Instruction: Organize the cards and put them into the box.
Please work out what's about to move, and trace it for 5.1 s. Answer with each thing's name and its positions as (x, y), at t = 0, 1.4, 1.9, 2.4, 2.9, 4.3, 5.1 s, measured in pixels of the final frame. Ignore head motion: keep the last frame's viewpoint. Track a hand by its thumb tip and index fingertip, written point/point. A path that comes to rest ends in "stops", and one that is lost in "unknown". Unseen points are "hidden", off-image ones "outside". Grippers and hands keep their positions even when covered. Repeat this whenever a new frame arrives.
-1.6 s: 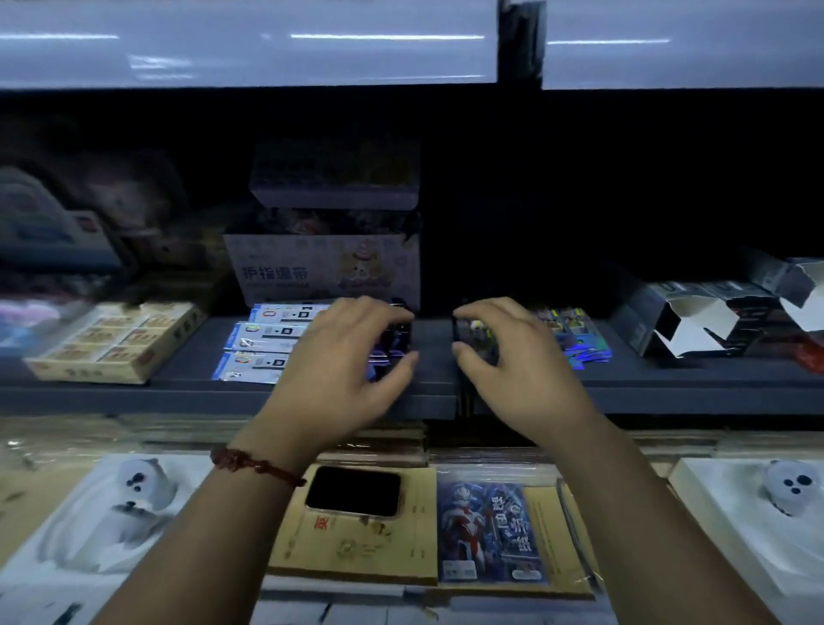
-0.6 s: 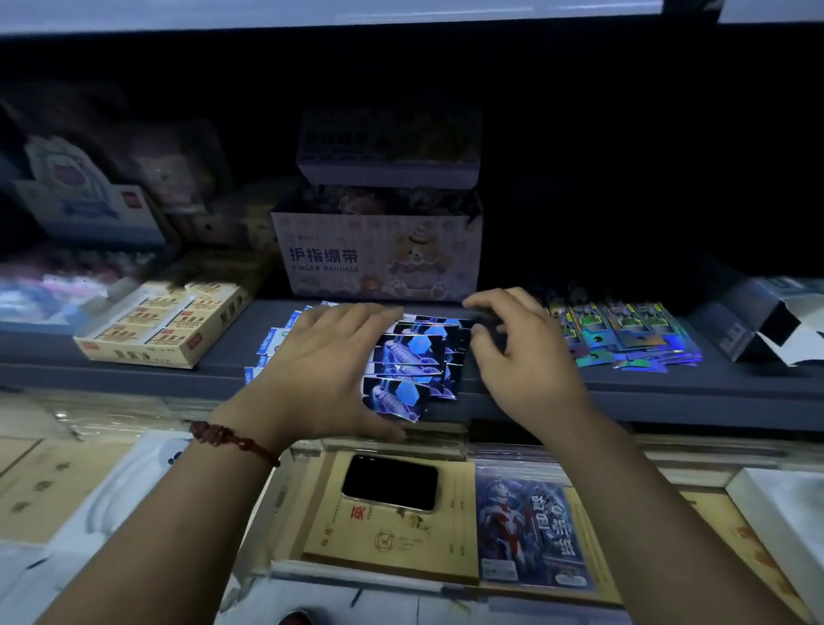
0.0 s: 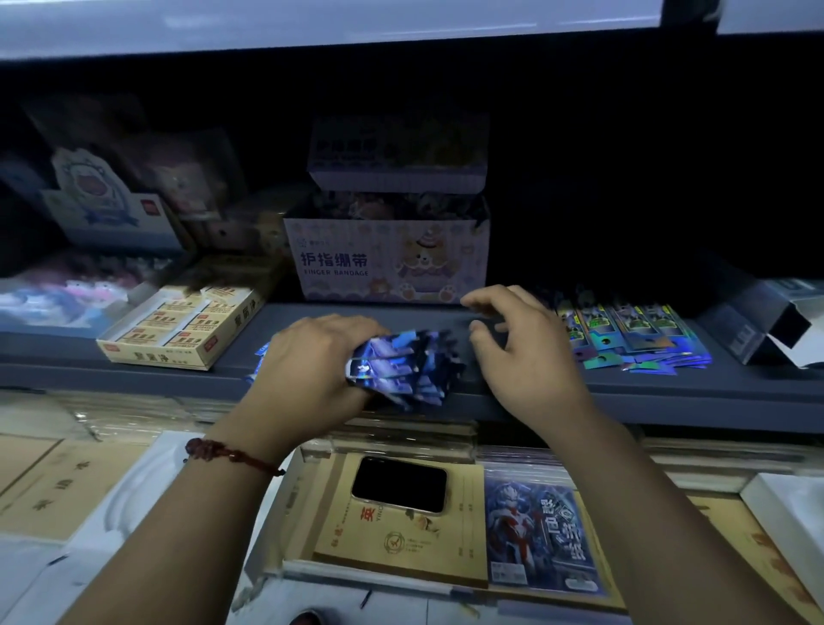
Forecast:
stack of blue pen refill packets: (367, 366) (359, 298) (371, 250) (430, 267) (426, 263) (427, 257) (524, 357)
left hand: (382, 377)/(385, 354) (413, 271)/(404, 279) (430, 267)/(418, 256) (454, 304)/(434, 257) (446, 281)/(439, 285) (454, 292)/(455, 278) (500, 392)/(492, 351)
right hand: (474, 320)/(462, 300) (417, 301)/(417, 311) (412, 306)/(420, 256) (396, 294)/(424, 246) (385, 301)/(403, 259) (402, 286)/(416, 256) (535, 341)/(526, 370)

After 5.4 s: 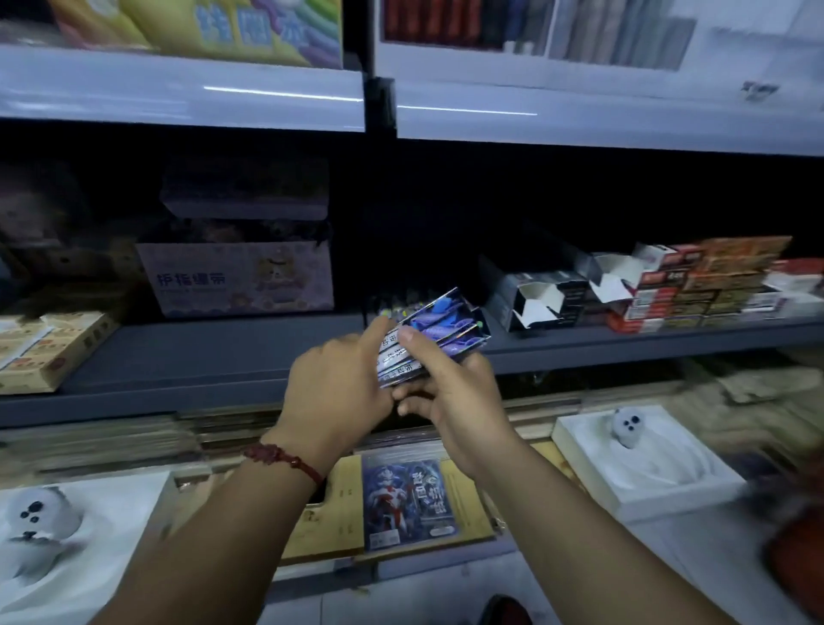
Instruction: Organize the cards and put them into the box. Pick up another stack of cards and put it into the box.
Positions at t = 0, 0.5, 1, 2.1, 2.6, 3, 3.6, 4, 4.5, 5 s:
stack of blue pen refill packets: (412, 348) (464, 347) (436, 335) (329, 311) (261, 369) (221, 450) (245, 418) (261, 423) (247, 427) (255, 427)
open 0.5 gel refill box: (521, 296) (521, 296) (521, 296) (502, 233) (372, 398) (311, 450) (315, 425) (310, 461) (303, 442) (312, 437)
single blue refill packet: hidden hidden hidden hidden hidden hidden hidden (303, 375) (381, 327) (332, 391)
left hand: (399, 376)/(393, 319) (457, 368)/(444, 324) (426, 358)/(426, 319) (383, 302)/(363, 300) (325, 403)/(304, 389) (283, 467)/(283, 433) (287, 440)/(285, 419) (302, 452)/(292, 427) (284, 453)/(272, 420) (289, 455)/(277, 419)
right hand: (399, 337)/(397, 342) (461, 336)/(464, 367) (478, 310)/(459, 325) (580, 237)/(583, 236) (375, 309)/(378, 314) (342, 339)/(342, 347) (273, 403)/(275, 431) (300, 374)/(312, 397) (376, 332)/(385, 371) (341, 385)/(345, 380)

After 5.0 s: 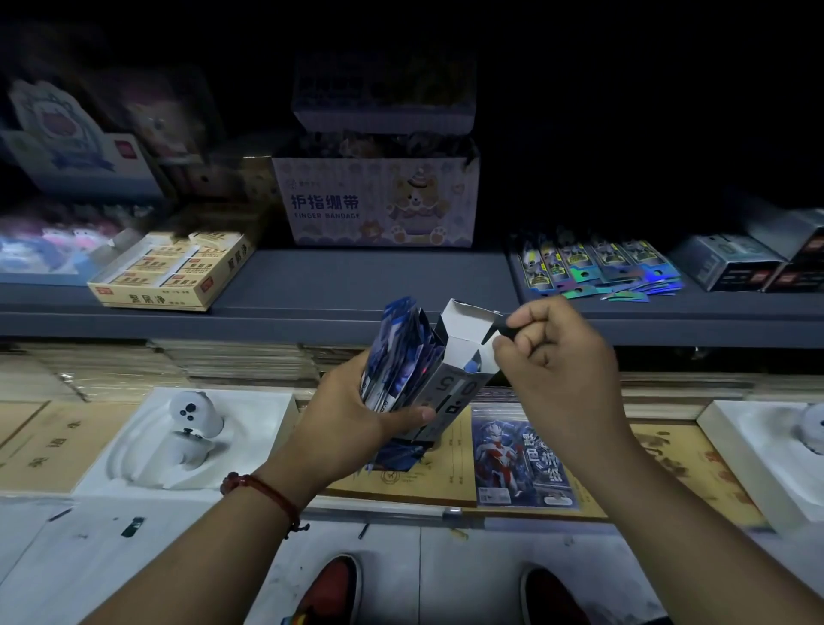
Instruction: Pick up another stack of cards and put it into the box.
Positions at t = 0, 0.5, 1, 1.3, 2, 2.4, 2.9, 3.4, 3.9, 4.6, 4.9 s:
stack of blue pen refill packets: (397, 374) (399, 374) (404, 376) (397, 373) (401, 374) (385, 372) (401, 375) (403, 376) (401, 374) (369, 361) (367, 372)
open 0.5 gel refill box: (444, 389) (437, 400) (440, 407) (438, 402) (438, 407) (422, 394) (443, 395) (436, 409) (454, 383) (428, 385) (439, 382)
single blue refill packet: hidden hidden hidden (452, 350) (482, 335) (600, 288) hidden hidden hidden hidden hidden
left hand: (434, 410)/(419, 367) (434, 416)/(419, 379) (438, 421)/(423, 381) (434, 416)/(421, 371) (440, 412)/(420, 350) (419, 410)/(407, 378) (435, 416)/(419, 377) (437, 422)/(422, 382) (421, 416)/(414, 383) (427, 394)/(411, 364) (414, 401)/(411, 355)
right hand: (498, 339)/(509, 334) (448, 352)/(452, 361) (463, 350)/(466, 377) (505, 325)/(501, 344) (496, 321)/(496, 372) (618, 277)/(606, 338) (483, 349)/(500, 334) (441, 362)/(449, 380) (419, 391)/(400, 375) (452, 357)/(466, 338) (443, 385)/(450, 349)

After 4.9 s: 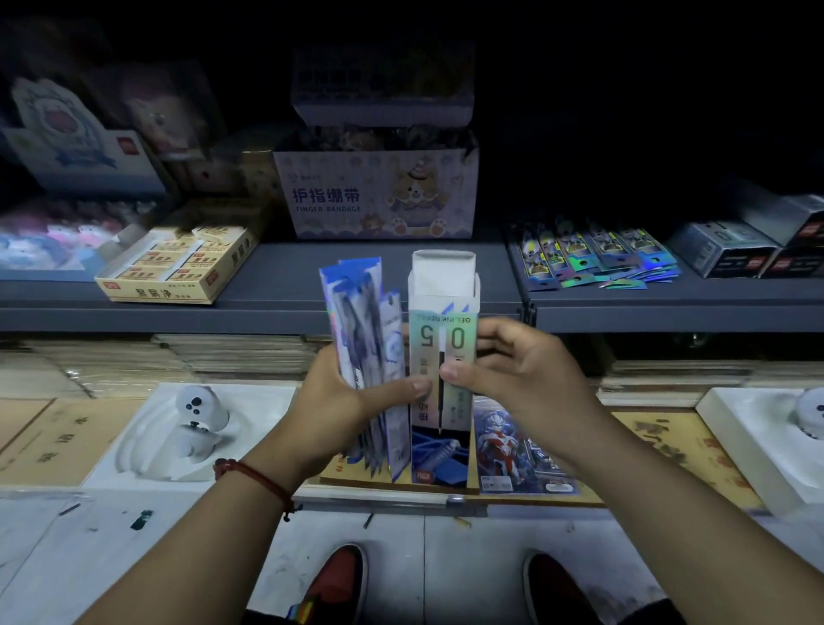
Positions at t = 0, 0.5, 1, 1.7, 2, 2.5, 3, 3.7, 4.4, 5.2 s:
stack of blue pen refill packets: (371, 361) (357, 354) (379, 363) (407, 365) (414, 365) (415, 370) (408, 366) (394, 354) (395, 357) (400, 365)
open 0.5 gel refill box: (442, 367) (448, 360) (442, 367) (445, 380) (456, 361) (464, 353) (453, 365) (436, 362) (438, 368) (442, 369)
single blue refill packet: hidden hidden hidden hidden hidden hidden (466, 339) (570, 289) (550, 299) hidden
left hand: (417, 388)/(414, 344) (420, 390)/(406, 344) (432, 391)/(427, 354) (444, 400)/(433, 375) (452, 392)/(425, 381) (431, 390)/(415, 351) (427, 384)/(402, 360) (423, 378)/(399, 361) (419, 393)/(407, 370) (427, 394)/(412, 369)
right hand: (446, 372)/(452, 337) (453, 374)/(456, 332) (438, 372)/(453, 326) (446, 339)/(456, 358) (462, 348)/(467, 367) (459, 351)/(467, 385) (478, 323)/(489, 353) (605, 267)/(603, 300) (564, 282)/(562, 331) (444, 358)/(457, 375)

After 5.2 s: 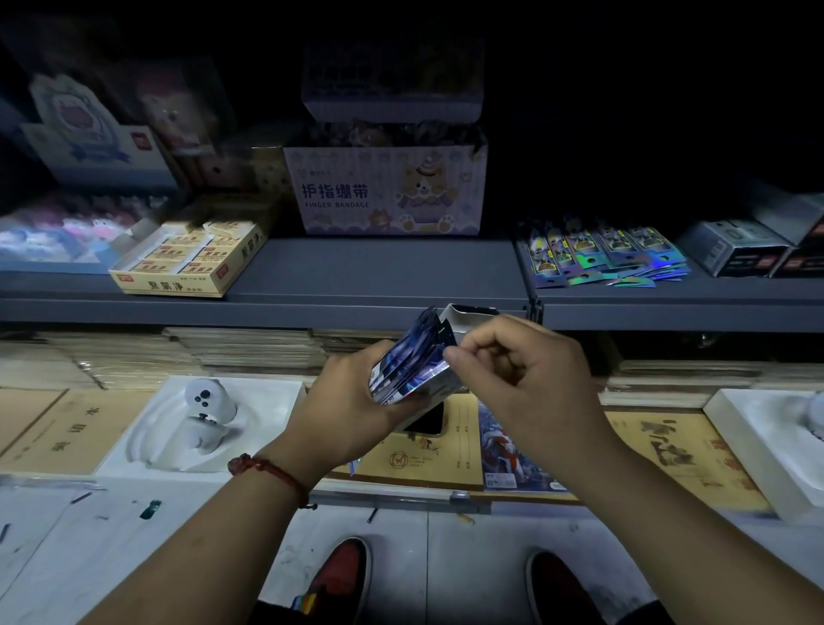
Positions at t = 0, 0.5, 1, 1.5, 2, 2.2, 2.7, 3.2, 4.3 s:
single blue refill packet: hidden (448, 352) (462, 343) (548, 295) (547, 296) (501, 320) hidden hidden hidden
right hand: (450, 353)/(463, 370) (467, 344)/(476, 375) (467, 331)/(487, 376) (592, 273)/(583, 309) (586, 274)/(576, 315) (513, 305)/(523, 309) (455, 364)/(481, 343) (469, 367)/(486, 343) (500, 308)/(499, 339)

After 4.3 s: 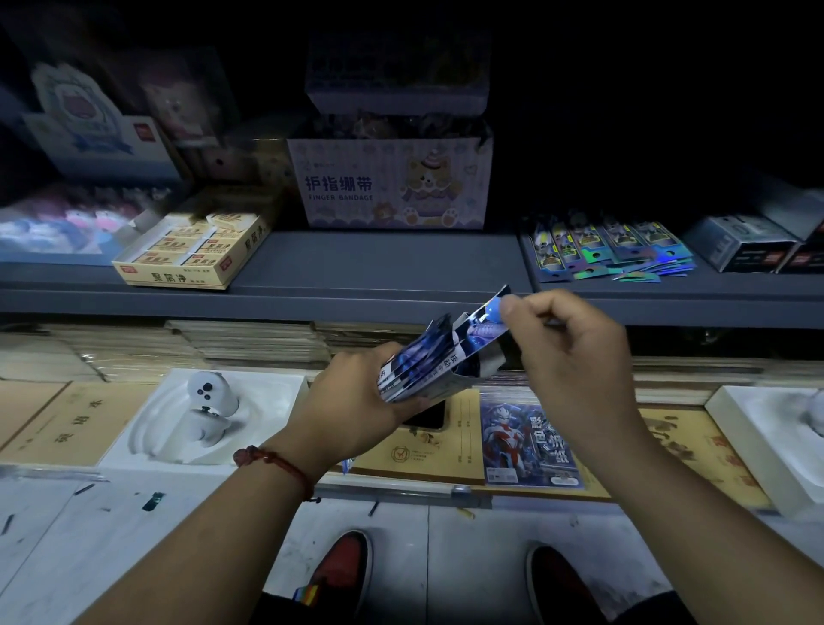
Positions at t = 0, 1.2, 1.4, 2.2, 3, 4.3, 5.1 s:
stack of blue pen refill packets: (415, 361) (403, 354) (406, 354) (412, 363) (425, 366) (413, 361) (383, 355)
open 0.5 gel refill box: (457, 367) (446, 364) (449, 365) (449, 369) (456, 376) (457, 368) (424, 366)
single blue refill packet: (461, 345) (547, 296) (492, 323) hidden hidden hidden hidden
single blue refill packet: hidden hidden hidden hidden hidden (463, 342) (568, 286)
left hand: (433, 395)/(418, 356) (427, 389)/(418, 361) (433, 389)/(423, 357) (434, 396)/(420, 372) (439, 399)/(423, 376) (422, 389)/(405, 362) (411, 389)/(403, 367)
right hand: (505, 302)/(504, 333) (583, 275)/(580, 308) (504, 314)/(517, 338) (450, 344)/(463, 356) (472, 355)/(481, 369) (512, 300)/(514, 326) (583, 281)/(581, 314)

